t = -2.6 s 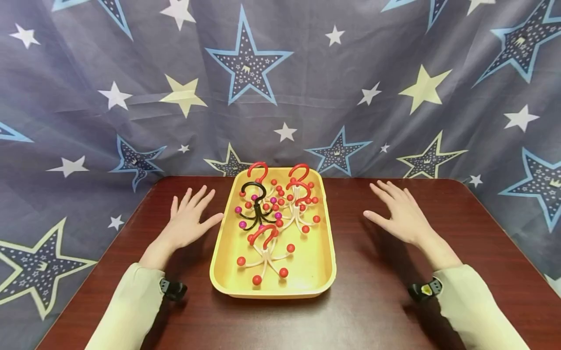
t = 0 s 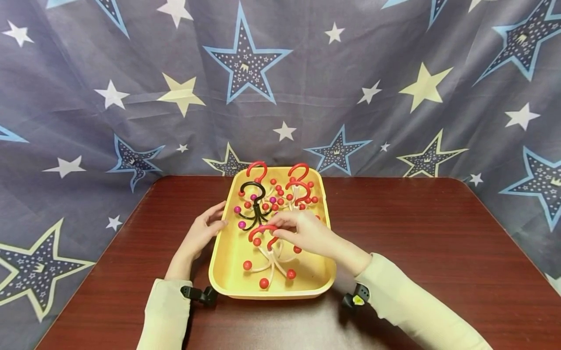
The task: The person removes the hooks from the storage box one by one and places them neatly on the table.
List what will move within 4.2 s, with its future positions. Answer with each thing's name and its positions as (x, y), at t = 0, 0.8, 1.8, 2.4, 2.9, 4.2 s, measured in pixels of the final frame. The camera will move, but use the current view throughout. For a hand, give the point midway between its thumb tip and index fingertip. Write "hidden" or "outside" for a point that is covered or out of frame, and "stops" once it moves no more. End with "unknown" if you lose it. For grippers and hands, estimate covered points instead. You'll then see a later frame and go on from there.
white multi-prong hanger with red hook: (269, 255) (300, 220) (348, 190) (353, 188) (353, 189) (352, 192)
right hand: (264, 230) (301, 193) (353, 164) (357, 166) (357, 170) (313, 174)

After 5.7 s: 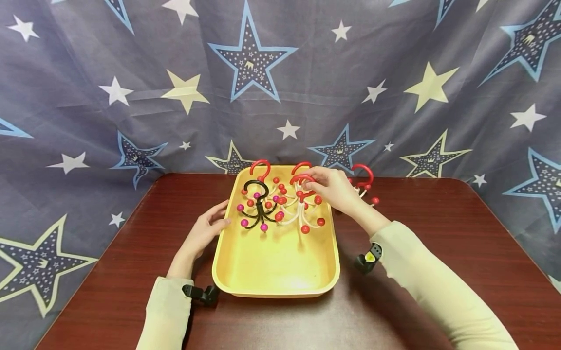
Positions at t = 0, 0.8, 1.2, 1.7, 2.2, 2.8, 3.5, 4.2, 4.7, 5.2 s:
white multi-prong hanger with red hook: (302, 204) (337, 195) (361, 198) (388, 196) (396, 190) (398, 186) (391, 190) stops
right hand: (297, 181) (336, 168) (360, 169) (388, 169) (397, 163) (402, 162) (395, 168) (369, 152) (320, 156) (298, 164)

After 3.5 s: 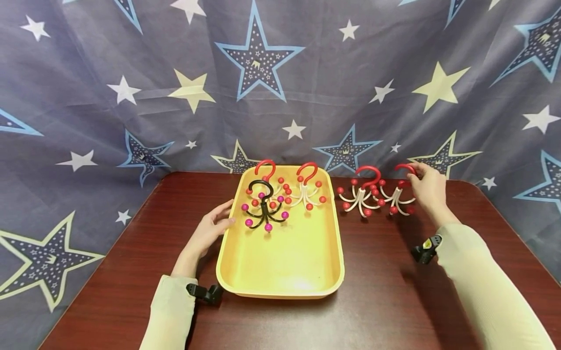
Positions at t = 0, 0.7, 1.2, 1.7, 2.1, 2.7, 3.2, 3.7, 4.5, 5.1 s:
white multi-prong hanger with red hook: (304, 188) (304, 188) (304, 188) (304, 188) (305, 189) (304, 185) (316, 188) (342, 193) (371, 210) (380, 213)
right hand: (402, 170) (375, 153) (326, 157) (303, 164) (302, 168) (302, 163) (317, 162) (349, 165) (377, 183) (387, 186)

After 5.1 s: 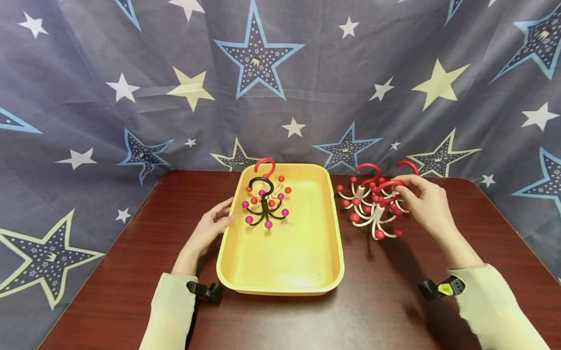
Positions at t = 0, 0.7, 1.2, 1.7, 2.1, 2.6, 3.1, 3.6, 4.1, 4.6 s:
white multi-prong hanger with red hook: (380, 210) (372, 216) stops
black multi-prong hanger with purple tips: (264, 203) (264, 203) (264, 203) (264, 203) (264, 203) (264, 203) (264, 203) (272, 203) (289, 198) (317, 189)
right hand: (387, 184) (377, 194) (370, 189) (332, 176) (294, 173) (261, 180) (259, 183) (267, 180) (288, 173) (321, 162)

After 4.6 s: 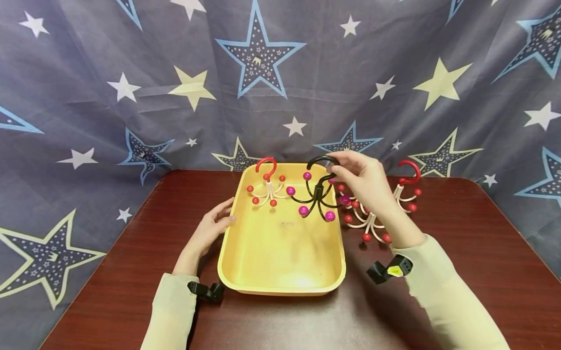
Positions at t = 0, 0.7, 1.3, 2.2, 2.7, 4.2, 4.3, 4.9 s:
black multi-prong hanger with purple tips: (319, 189) (370, 184) (413, 183) (427, 202) (424, 209) (425, 219) stops
right hand: (323, 161) (380, 153) (429, 156) (440, 179) (436, 186) (374, 163) (362, 162) (304, 157)

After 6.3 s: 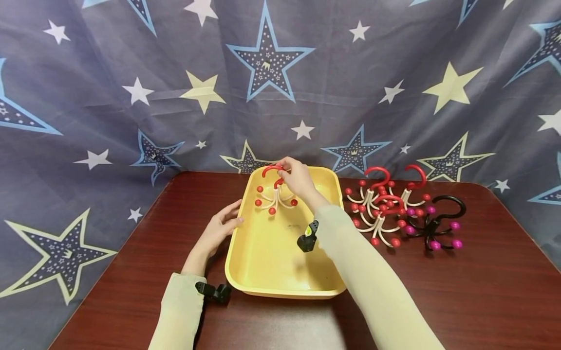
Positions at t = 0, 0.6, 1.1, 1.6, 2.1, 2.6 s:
white multi-prong hanger with red hook: (277, 191) (283, 189) (299, 195) (329, 204) (364, 217) (389, 236)
right hand: (273, 169) (280, 166) (299, 170) (332, 175) (373, 188) (397, 209)

